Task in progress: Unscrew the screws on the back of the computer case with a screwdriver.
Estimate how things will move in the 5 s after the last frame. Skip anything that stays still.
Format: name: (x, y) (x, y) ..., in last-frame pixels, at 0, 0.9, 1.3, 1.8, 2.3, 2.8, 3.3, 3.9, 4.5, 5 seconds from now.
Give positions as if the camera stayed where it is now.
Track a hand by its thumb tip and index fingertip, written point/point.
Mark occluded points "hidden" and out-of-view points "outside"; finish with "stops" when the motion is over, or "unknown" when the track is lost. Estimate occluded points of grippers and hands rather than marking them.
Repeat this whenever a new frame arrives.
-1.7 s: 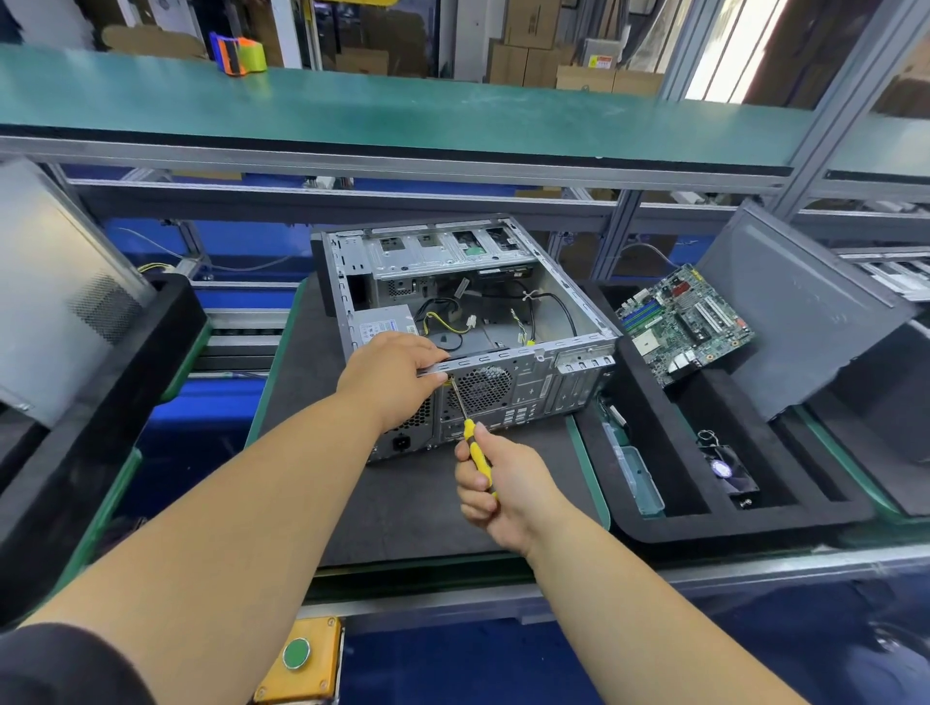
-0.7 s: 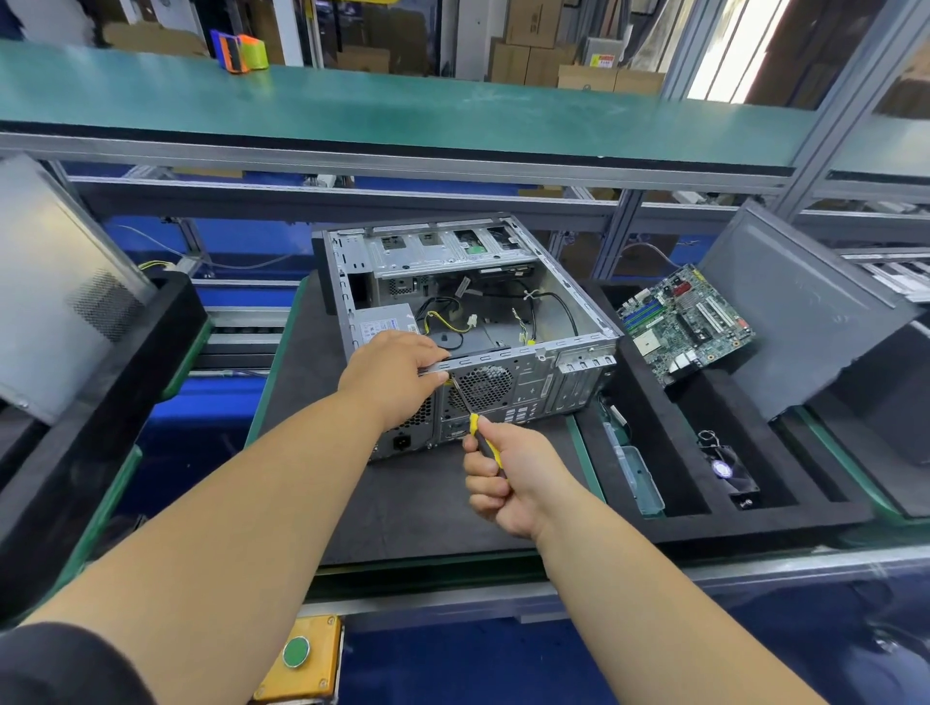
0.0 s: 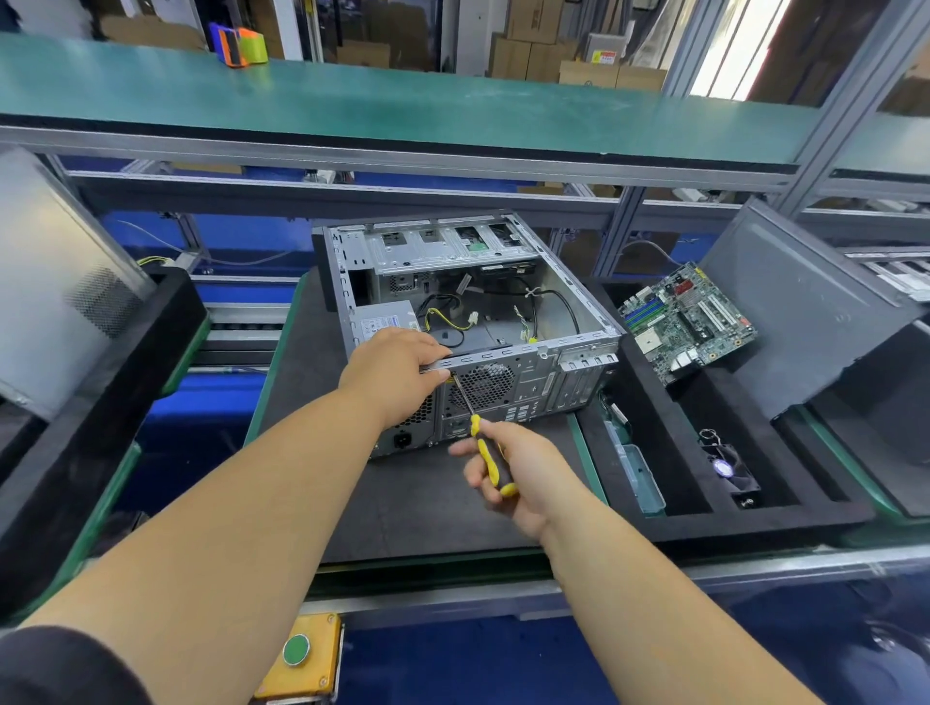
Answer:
left hand: (445, 363)/(447, 341) (444, 364)/(447, 343) (445, 363)/(447, 342) (443, 365)/(449, 340) (441, 402)/(458, 406) (454, 384)/(472, 380) (453, 382)/(470, 378) (455, 382)/(470, 377) (439, 366)/(442, 378) (452, 375)/(452, 353)
right hand: (477, 422)/(454, 453) (480, 416)/(469, 451) (476, 424)/(458, 448) (482, 424)/(496, 453) (493, 428)/(464, 445) (475, 437)/(454, 450) (495, 425)/(457, 441) (468, 433)/(461, 443) (471, 434)/(469, 445) (474, 431)/(471, 444)

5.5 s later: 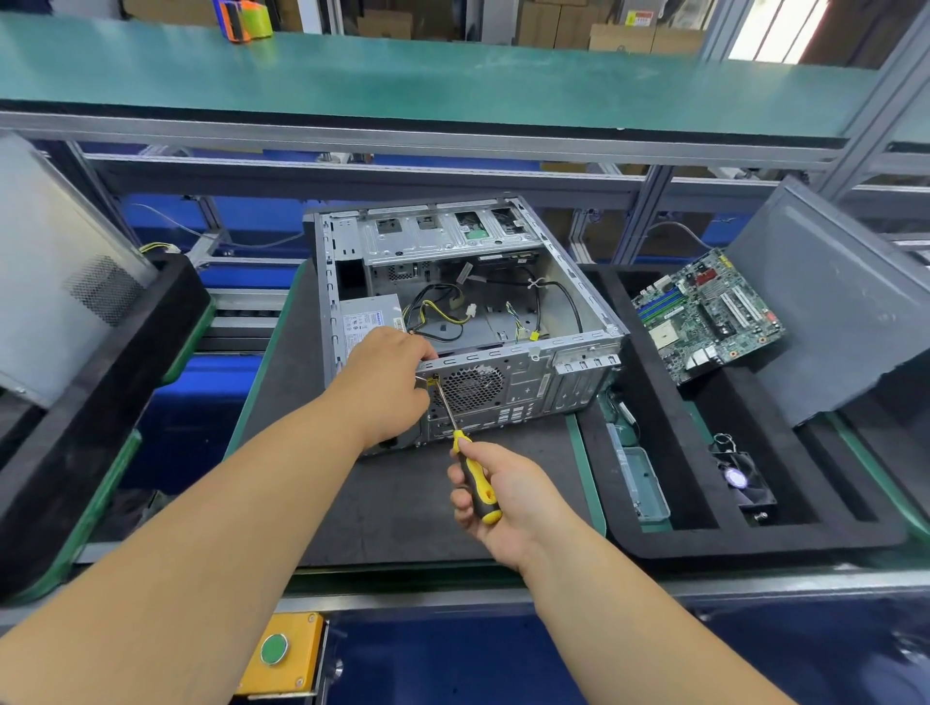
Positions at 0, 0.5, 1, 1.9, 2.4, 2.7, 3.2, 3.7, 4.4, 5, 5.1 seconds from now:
yellow and black screwdriver: (466, 454) (490, 421) (477, 376) (467, 397) (458, 440) (462, 441) (460, 442) (458, 428) (457, 448) stops
left hand: (418, 382)/(433, 355) (421, 369)/(436, 342) (417, 363)/(441, 348) (422, 364)/(440, 337) (425, 364)/(437, 343) (424, 365)/(439, 341) (424, 368)/(441, 342) (425, 364)/(442, 341) (424, 364)/(442, 342) (424, 366)/(440, 349) (423, 367)/(437, 350)
right hand: (456, 445)/(447, 455) (457, 420)/(467, 432) (430, 373)/(433, 383) (440, 393)/(441, 406) (452, 445)/(444, 447) (457, 442)/(444, 444) (457, 441)/(439, 443) (454, 410)/(433, 425) (458, 432)/(423, 458) (450, 429)/(423, 463) (445, 432)/(425, 460)

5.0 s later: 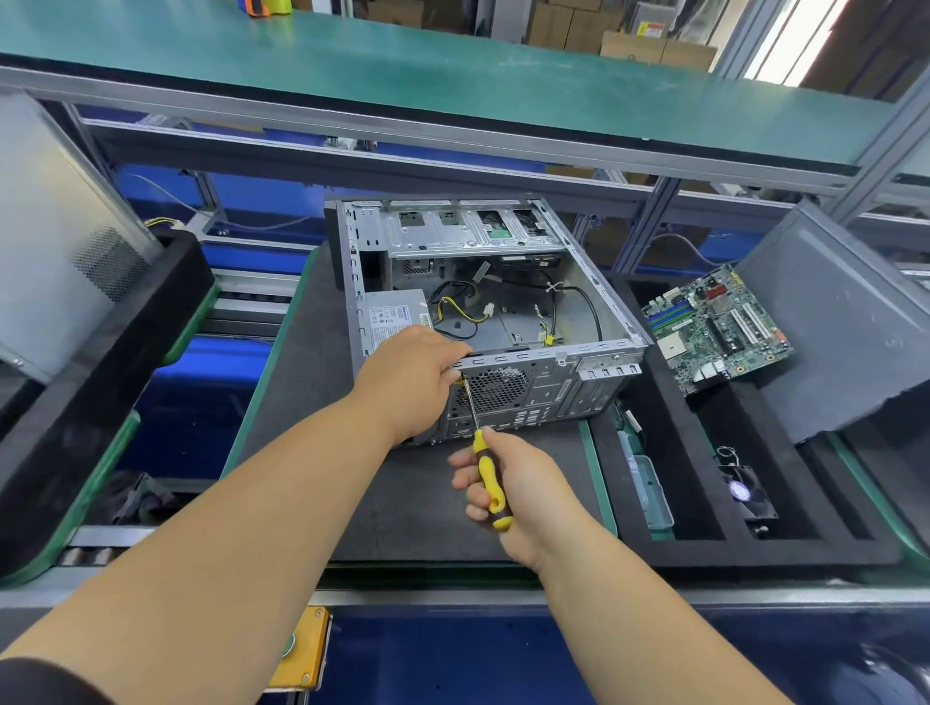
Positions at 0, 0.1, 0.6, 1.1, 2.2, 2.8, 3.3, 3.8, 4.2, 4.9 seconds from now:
yellow and black screwdriver: (482, 452) (482, 454) (490, 453) (489, 452) (510, 425) (508, 435) (497, 387) (496, 387) (487, 390) (491, 446)
left hand: (452, 364)/(466, 348) (451, 366)/(464, 349) (459, 391)/(468, 342) (462, 390)/(469, 338) (451, 361)/(468, 344) (451, 362)/(468, 348) (445, 361)/(470, 350) stops
right hand: (479, 430)/(452, 464) (474, 433)/(453, 460) (487, 438)/(458, 454) (478, 439)/(462, 449) (500, 402)/(481, 419) (470, 424)/(468, 439) (460, 370)/(458, 384) (464, 378)/(465, 389) (462, 382)/(457, 393) (480, 443)/(479, 446)

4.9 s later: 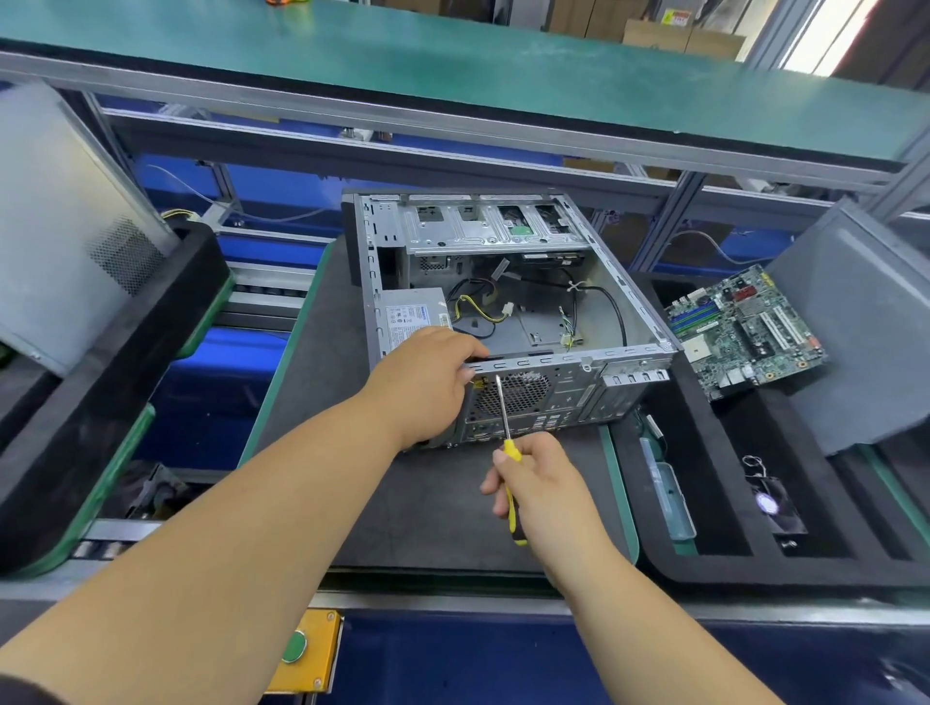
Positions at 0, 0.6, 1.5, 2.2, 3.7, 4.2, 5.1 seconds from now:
yellow and black screwdriver: (511, 455) (511, 456) (511, 453) (506, 466) (607, 491) (752, 513) (794, 496)
small black screw: (491, 378) (486, 386) (488, 385) (486, 384) (580, 395) (697, 418) hidden
left hand: (465, 361)/(484, 346) (465, 361)/(486, 347) (464, 361)/(483, 346) (465, 362)/(485, 347) (478, 357)/(495, 319) (708, 408)/(707, 425) (704, 463)/(710, 459)
right hand: (500, 452)/(499, 454) (501, 451)/(495, 457) (493, 456)/(506, 453) (481, 450)/(481, 440) (588, 445)/(584, 400) (722, 471)/(715, 421) (777, 465)/(766, 465)

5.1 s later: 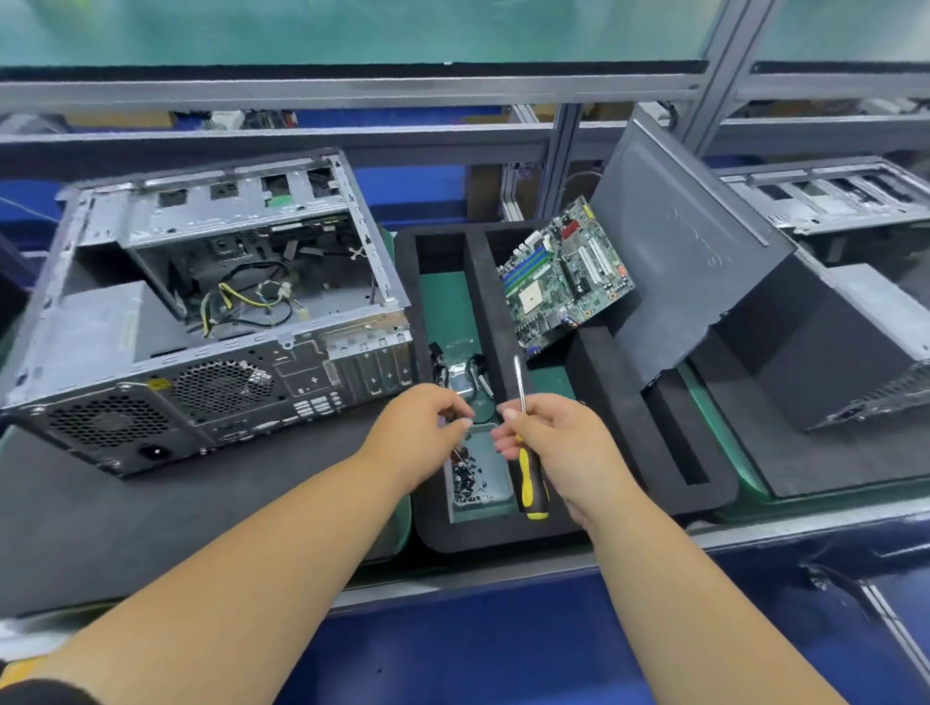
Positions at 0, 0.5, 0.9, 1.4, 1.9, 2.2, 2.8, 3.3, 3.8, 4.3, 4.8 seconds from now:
yellow and black screwdriver: (526, 443) (360, 458) (296, 463) (302, 459) (302, 464) (297, 465) (295, 462) (297, 446) (276, 471) (296, 466) (296, 459)
left hand: (466, 421)/(474, 416) (282, 393)/(289, 394) (245, 357)/(244, 309) (250, 352)/(248, 331) (248, 351)/(248, 333) (249, 351)/(241, 343) (252, 351)/(248, 343) (252, 351)/(249, 340) stops
right hand: (508, 413)/(499, 415) (356, 463)/(346, 441) (293, 460)/(287, 438) (304, 457)/(291, 438) (285, 461)/(282, 461) (283, 449)/(271, 449) (296, 448)/(262, 470) (293, 442)/(289, 468) (277, 449)/(250, 481) (310, 454)/(272, 488) (286, 470)/(294, 480)

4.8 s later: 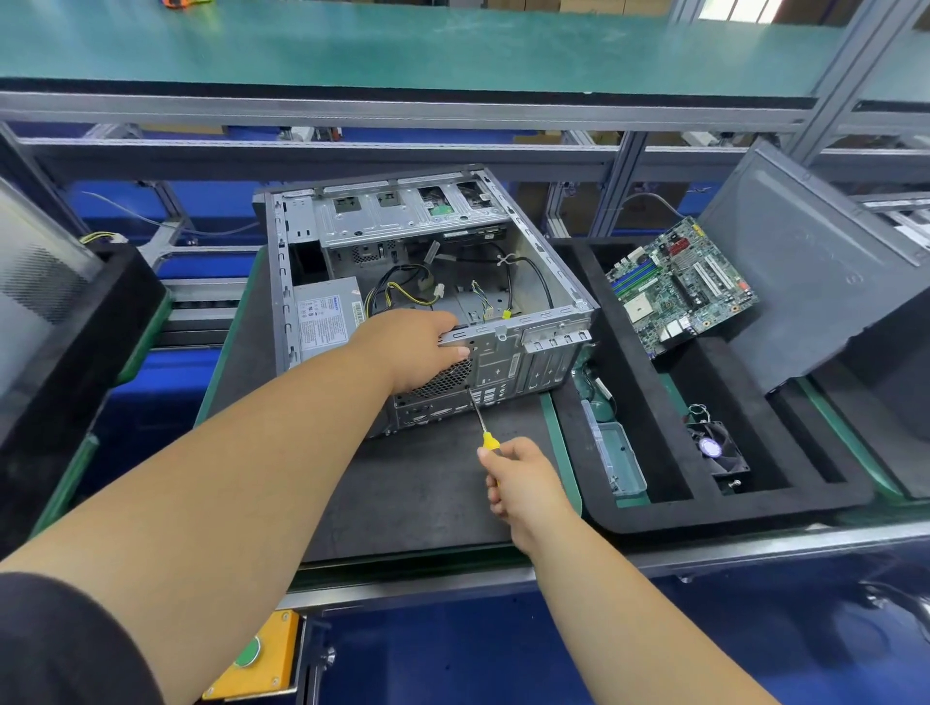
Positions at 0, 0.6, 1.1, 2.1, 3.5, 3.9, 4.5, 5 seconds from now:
yellow and black screwdriver: (490, 442) (491, 454) (489, 453) (495, 447) (501, 441) (490, 465) (491, 453) (489, 440)
right hand: (482, 451)/(488, 460) (481, 448)/(473, 461) (491, 446)/(467, 466) (496, 440)/(484, 461) (479, 436)/(496, 443) (486, 446)/(484, 467) (490, 437)/(489, 455) (490, 440)/(476, 442)

